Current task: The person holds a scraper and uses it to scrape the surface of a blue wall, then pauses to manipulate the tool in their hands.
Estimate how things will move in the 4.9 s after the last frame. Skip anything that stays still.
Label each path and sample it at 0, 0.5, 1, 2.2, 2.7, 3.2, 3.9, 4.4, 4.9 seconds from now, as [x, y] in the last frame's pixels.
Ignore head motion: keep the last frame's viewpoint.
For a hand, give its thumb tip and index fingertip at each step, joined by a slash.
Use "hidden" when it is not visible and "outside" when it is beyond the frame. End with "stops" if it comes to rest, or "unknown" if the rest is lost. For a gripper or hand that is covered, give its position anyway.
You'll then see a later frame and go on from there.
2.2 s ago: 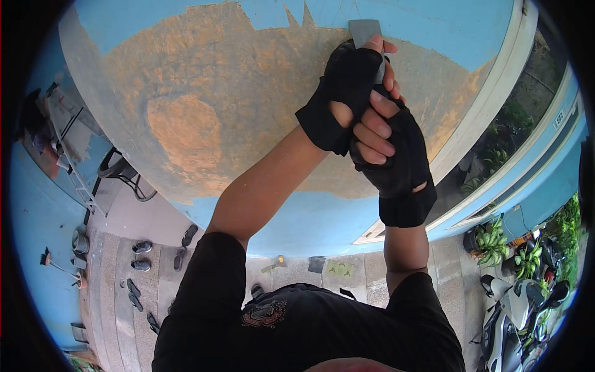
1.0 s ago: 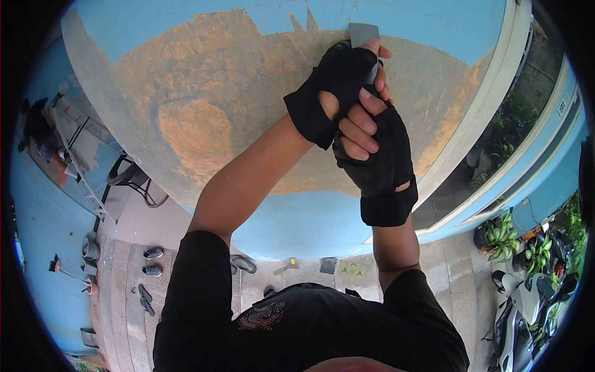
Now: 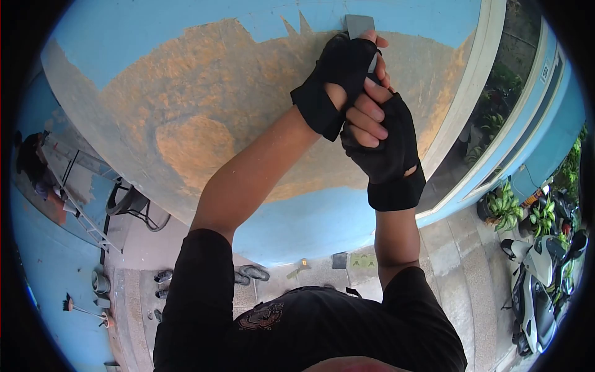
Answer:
metal scraper with black handle: [371, 65] [369, 68] [368, 73] [348, 210] [334, 256] [373, 264] [415, 217] [406, 121] [389, 69]
left hand: [376, 35]/[383, 50] [373, 36]/[382, 50] [376, 41]/[382, 55] [345, 187]/[355, 194] [328, 236]/[343, 238] [373, 249]/[381, 250] [417, 194]/[421, 198] [401, 90]/[412, 106] [378, 42]/[392, 47]
right hand: [372, 87]/[381, 87] [374, 87]/[382, 92] [372, 87]/[378, 80] [352, 235]/[343, 236] [342, 277]/[339, 279] [379, 288]/[376, 294] [425, 234]/[417, 230] [409, 143]/[413, 150] [396, 87]/[405, 94]

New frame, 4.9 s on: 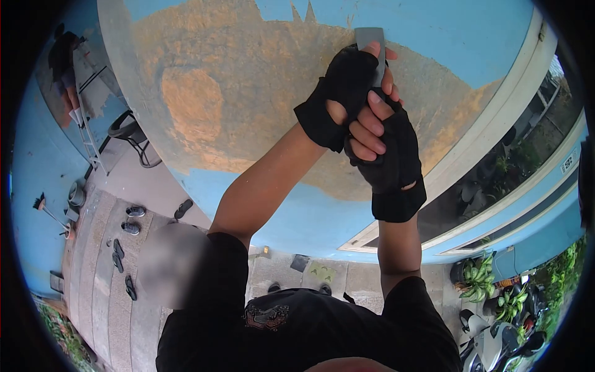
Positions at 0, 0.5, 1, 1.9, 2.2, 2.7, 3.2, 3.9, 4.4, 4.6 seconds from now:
metal scraper with black handle: [377, 77] [375, 78] [377, 79] [380, 78] [378, 69] [378, 68] [379, 74] [380, 65] [377, 75] [374, 79]
right hand: [378, 96]/[385, 106] [376, 98]/[383, 110] [379, 97]/[384, 107] [380, 97]/[387, 107] [381, 88]/[389, 98] [378, 85]/[386, 89] [378, 94]/[387, 101] [380, 88]/[387, 95] [378, 93]/[387, 100] [374, 98]/[383, 99]

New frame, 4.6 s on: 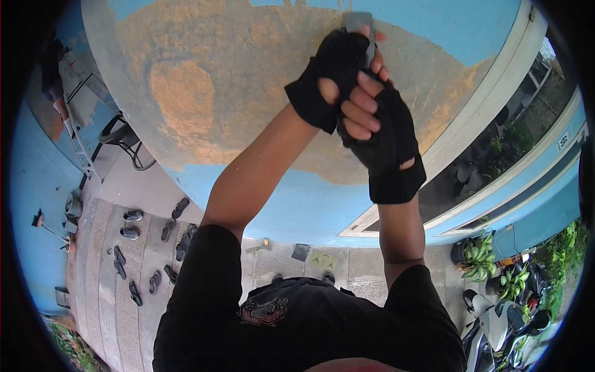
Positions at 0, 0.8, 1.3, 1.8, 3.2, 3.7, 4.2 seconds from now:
metal scraper with black handle: [368, 58] [364, 60] [365, 59] [365, 55] [370, 60] [370, 37] [371, 35]
left hand: [364, 31]/[381, 42] [362, 29]/[379, 41] [362, 26]/[379, 39] [362, 30]/[379, 42] [368, 33]/[384, 43] [365, 14]/[383, 27] [365, 10]/[384, 22]
right hand: [369, 76]/[379, 76] [364, 79]/[377, 77] [362, 73]/[373, 72] [365, 73]/[377, 74] [369, 78]/[379, 73] [370, 58]/[380, 57] [370, 58]/[384, 57]

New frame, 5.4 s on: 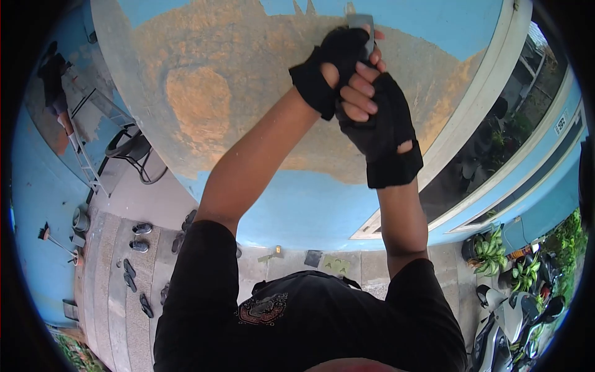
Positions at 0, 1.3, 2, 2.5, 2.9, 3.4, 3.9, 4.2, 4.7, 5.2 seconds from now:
metal scraper with black handle: [368, 51] [368, 50] [368, 46] [360, 80] [358, 197] [356, 217] [337, 232] [312, 224] [294, 232] [279, 237]
left hand: [365, 28]/[380, 37] [365, 32]/[380, 41] [363, 25]/[379, 34] [357, 58]/[372, 69] [333, 203]/[347, 204] [358, 217]/[368, 217] [339, 240]/[336, 238] [315, 231]/[311, 231] [294, 243]/[292, 236] [285, 241]/[291, 244]
right hand: [366, 68]/[378, 66] [366, 64]/[378, 61] [367, 62]/[379, 58] [355, 96]/[364, 97] [352, 214]/[355, 196] [356, 232]/[360, 219] [291, 351]/[285, 331] [331, 284]/[332, 270] [299, 264]/[305, 248] [283, 261]/[288, 247]

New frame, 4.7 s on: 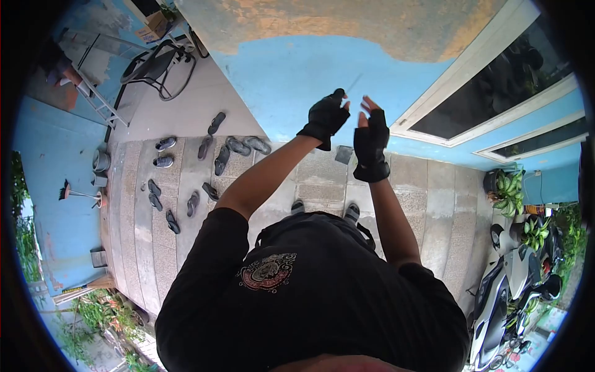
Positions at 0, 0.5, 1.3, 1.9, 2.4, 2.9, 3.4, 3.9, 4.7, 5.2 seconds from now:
metal scraper with black handle: [346, 93] [336, 87] [435, 78] [408, 79] [430, 83] [396, 86] [410, 56] [428, 12] outside outside
left hand: [346, 104]/[343, 98] [345, 86]/[349, 93] [385, 133]/[389, 83] [389, 134]/[404, 113] [397, 96]/[401, 90] [386, 86]/[401, 93] [420, 55]/[420, 56] [438, 6]/[440, 21] outside outside
right hand: [360, 111]/[365, 98] [339, 114]/[343, 103] [425, 95]/[414, 78] [408, 95]/[406, 82] [424, 95]/[426, 78] [404, 97]/[401, 81] [410, 70]/[411, 68] [439, 33]/[429, 24] outside outside

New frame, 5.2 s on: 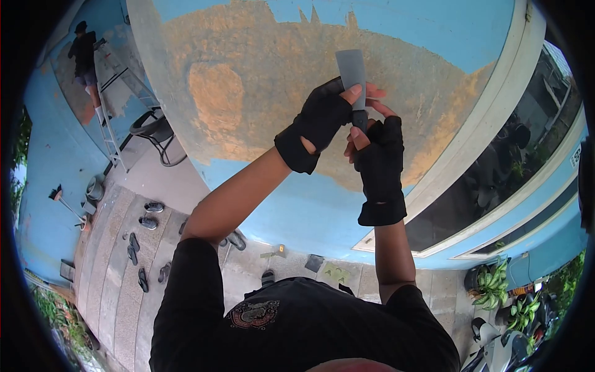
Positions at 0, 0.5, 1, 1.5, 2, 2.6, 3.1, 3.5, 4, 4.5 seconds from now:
metal scraper with black handle: [358, 102] [364, 96] [356, 69] [361, 62] [360, 57] [361, 56] [359, 51] [355, 57] [357, 64] [344, 201]
left hand: [359, 86]/[371, 89] [364, 73]/[376, 85] [356, 36]/[372, 58] [360, 34]/[376, 54] [359, 29]/[377, 45] [362, 28]/[378, 45] [364, 24]/[378, 40] [360, 29]/[374, 47] [358, 37]/[373, 54] [319, 196]/[326, 193]
right hand: [354, 130]/[363, 110] [364, 119]/[362, 116] [352, 85]/[356, 81] [356, 81]/[361, 84] [354, 75]/[360, 74] [354, 72]/[364, 67] [352, 65]/[360, 63] [349, 71]/[356, 68] [349, 79]/[358, 76] [337, 217]/[338, 195]

